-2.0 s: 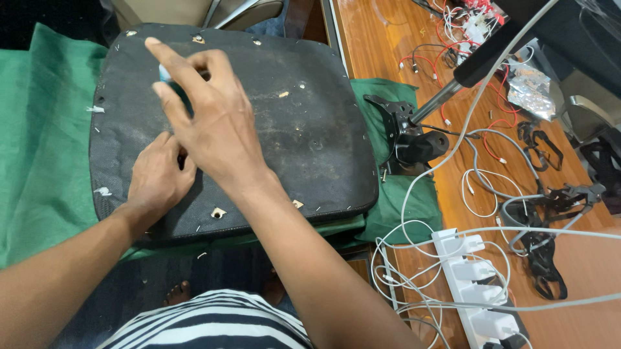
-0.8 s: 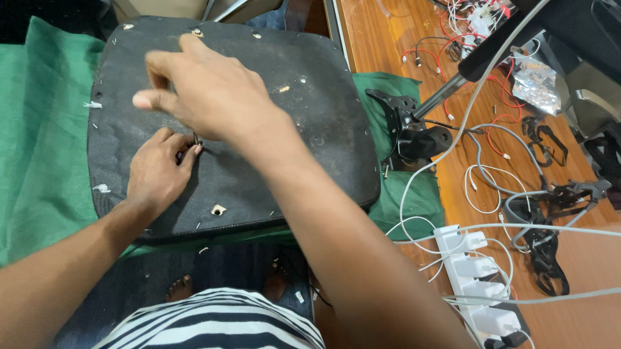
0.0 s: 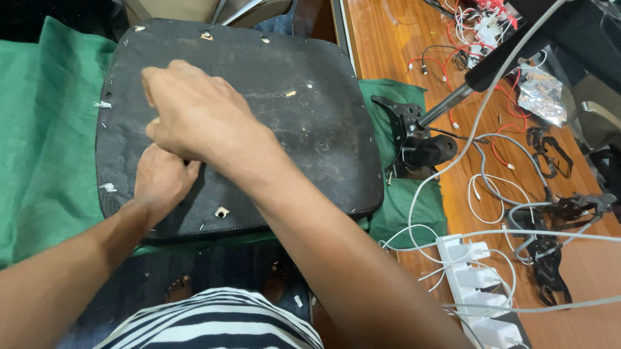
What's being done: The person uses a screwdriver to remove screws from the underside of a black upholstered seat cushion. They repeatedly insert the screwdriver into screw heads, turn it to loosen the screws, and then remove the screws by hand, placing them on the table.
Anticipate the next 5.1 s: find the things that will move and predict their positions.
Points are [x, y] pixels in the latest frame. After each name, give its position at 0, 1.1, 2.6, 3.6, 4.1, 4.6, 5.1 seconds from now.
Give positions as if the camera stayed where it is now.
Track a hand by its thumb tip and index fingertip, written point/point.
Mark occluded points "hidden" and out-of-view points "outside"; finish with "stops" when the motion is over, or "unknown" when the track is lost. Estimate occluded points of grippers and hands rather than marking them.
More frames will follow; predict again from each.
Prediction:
teal and white screwdriver: hidden hidden [189, 108] [212, 106] [215, 112] [212, 117] [193, 125]
left hand: [199, 157]/[188, 153] [205, 151]/[195, 150] [201, 160]/[187, 155] [180, 156]/[188, 141] [184, 156]/[189, 143] [205, 165]/[202, 142] [202, 151]/[203, 146]
right hand: [157, 120]/[160, 92] [161, 103]/[178, 65] [165, 110]/[177, 72] [204, 83]/[210, 46] [201, 92]/[223, 78] [226, 106]/[199, 98] [175, 86]/[179, 69]

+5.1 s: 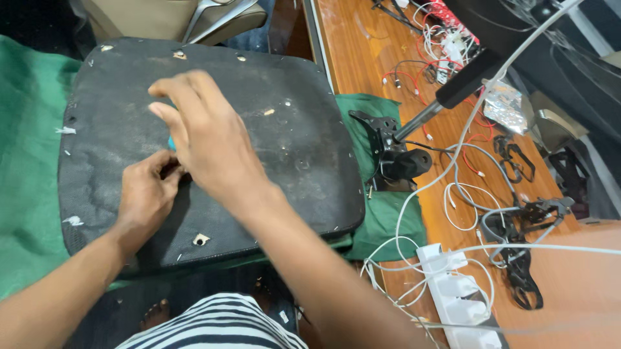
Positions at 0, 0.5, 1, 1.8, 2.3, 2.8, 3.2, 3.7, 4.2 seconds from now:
teal and white screwdriver: [173, 143] [178, 158] [172, 143] [160, 115] [172, 114] [182, 128] [177, 124] [179, 129] [175, 126]
left hand: [181, 167]/[183, 161] [186, 173]/[178, 169] [182, 164]/[184, 157] [191, 178]/[180, 148] [163, 172]/[163, 152] [155, 181]/[161, 160] stops
right hand: [153, 106]/[157, 89] [170, 139]/[193, 124] [153, 138]/[154, 97] [146, 123]/[149, 80] [152, 115]/[152, 76] [157, 126]/[163, 87] [163, 125]/[158, 86] [161, 134]/[160, 88] [170, 130]/[161, 91]

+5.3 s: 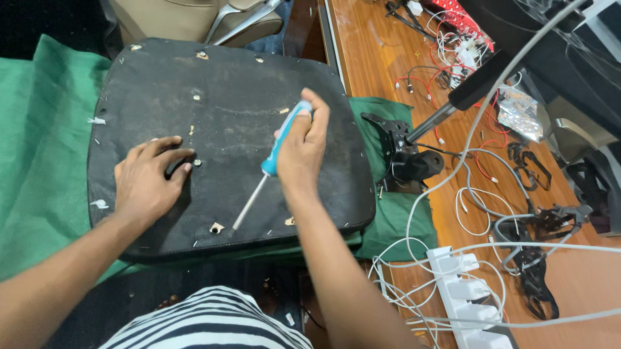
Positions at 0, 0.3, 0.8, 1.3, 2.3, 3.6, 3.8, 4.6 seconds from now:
teal and white screwdriver: [273, 161] [273, 205] [268, 208] stops
left hand: [187, 168]/[189, 155] [189, 165]/[188, 161] [199, 167]/[194, 156] [200, 166]/[191, 160] [204, 163]/[190, 160] [204, 166]/[194, 160] [203, 161]/[190, 153] [202, 168]/[192, 159]
right hand: [305, 117]/[301, 97] [281, 160]/[271, 149] [275, 161]/[269, 152] stops

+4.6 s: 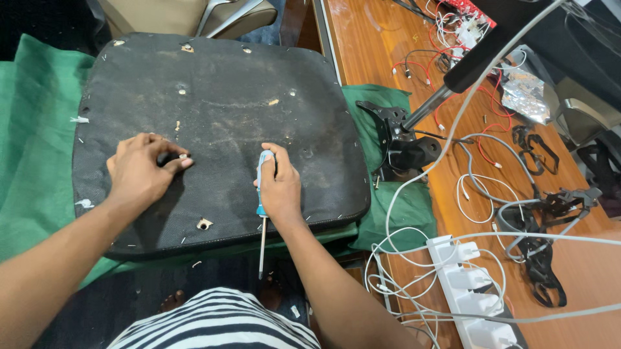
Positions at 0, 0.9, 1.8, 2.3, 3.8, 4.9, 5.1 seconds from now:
teal and white screwdriver: [263, 206] [262, 207] [262, 207] [262, 206] [243, 167] stops
small silver screw: [183, 156] [183, 155] [184, 156] [182, 157] hidden hidden [164, 153]
left hand: [193, 163]/[184, 155] [197, 162]/[181, 147] [189, 162]/[173, 163] [190, 164]/[185, 154] [143, 157]/[148, 152] [146, 157]/[153, 154] [147, 157]/[154, 155]
right hand: [268, 158]/[263, 146] [268, 158]/[264, 146] [268, 159]/[264, 147] [267, 159]/[263, 147] [179, 169]/[167, 148] [173, 166]/[171, 152] [177, 159]/[167, 150]

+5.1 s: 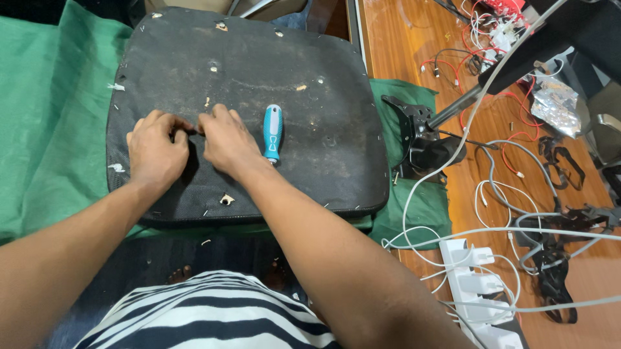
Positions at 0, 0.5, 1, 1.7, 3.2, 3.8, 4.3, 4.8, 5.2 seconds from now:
small silver screw: [198, 129] hidden hidden hidden [196, 141] [264, 116] [373, 145] [363, 154] hidden
left hand: [181, 131]/[187, 130] [182, 132]/[188, 131] [181, 132]/[186, 131] [184, 135]/[190, 132] [185, 135]/[188, 132] [211, 127]/[219, 121] [355, 163]/[360, 154] [351, 176]/[358, 168] [306, 137]/[312, 132]
right hand: [210, 136]/[201, 127] [204, 134]/[209, 120] [209, 144]/[203, 126] [205, 146]/[207, 127] [204, 142]/[200, 130] [260, 123]/[262, 108] [370, 148]/[379, 139] [363, 157]/[367, 151] [365, 157]/[370, 153]

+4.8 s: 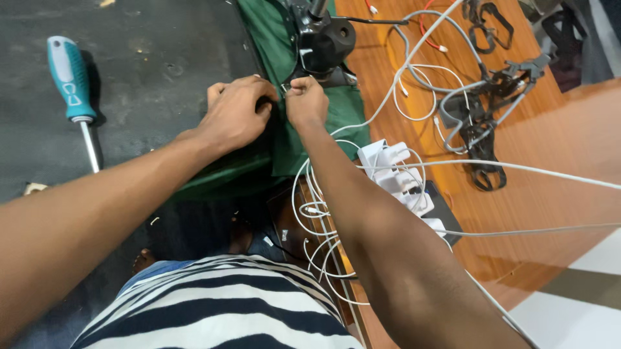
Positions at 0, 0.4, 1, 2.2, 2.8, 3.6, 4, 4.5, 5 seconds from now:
teal and white screwdriver: [80, 109] [80, 109] [80, 109] [80, 109] [80, 109] outside outside outside outside
black upholstered seat cushion: [44, 78] [44, 78] [105, 54] [82, 132] [78, 147] [84, 153] stops
small silver screw: [286, 87] hidden hidden [296, 100] [296, 100] [296, 100] [296, 100] [296, 100] hidden
left hand: [265, 109]/[273, 100] [199, 72]/[206, 64] [15, 53]/outside outside outside [162, 86]/[157, 72] [180, 78]/[177, 70] [187, 80]/[182, 74] [192, 76]/[186, 74]
right hand: [291, 91]/[295, 84] [287, 90]/[294, 85] [288, 63]/[306, 53] [250, 111]/[289, 97] [231, 120]/[254, 95] outside outside outside outside

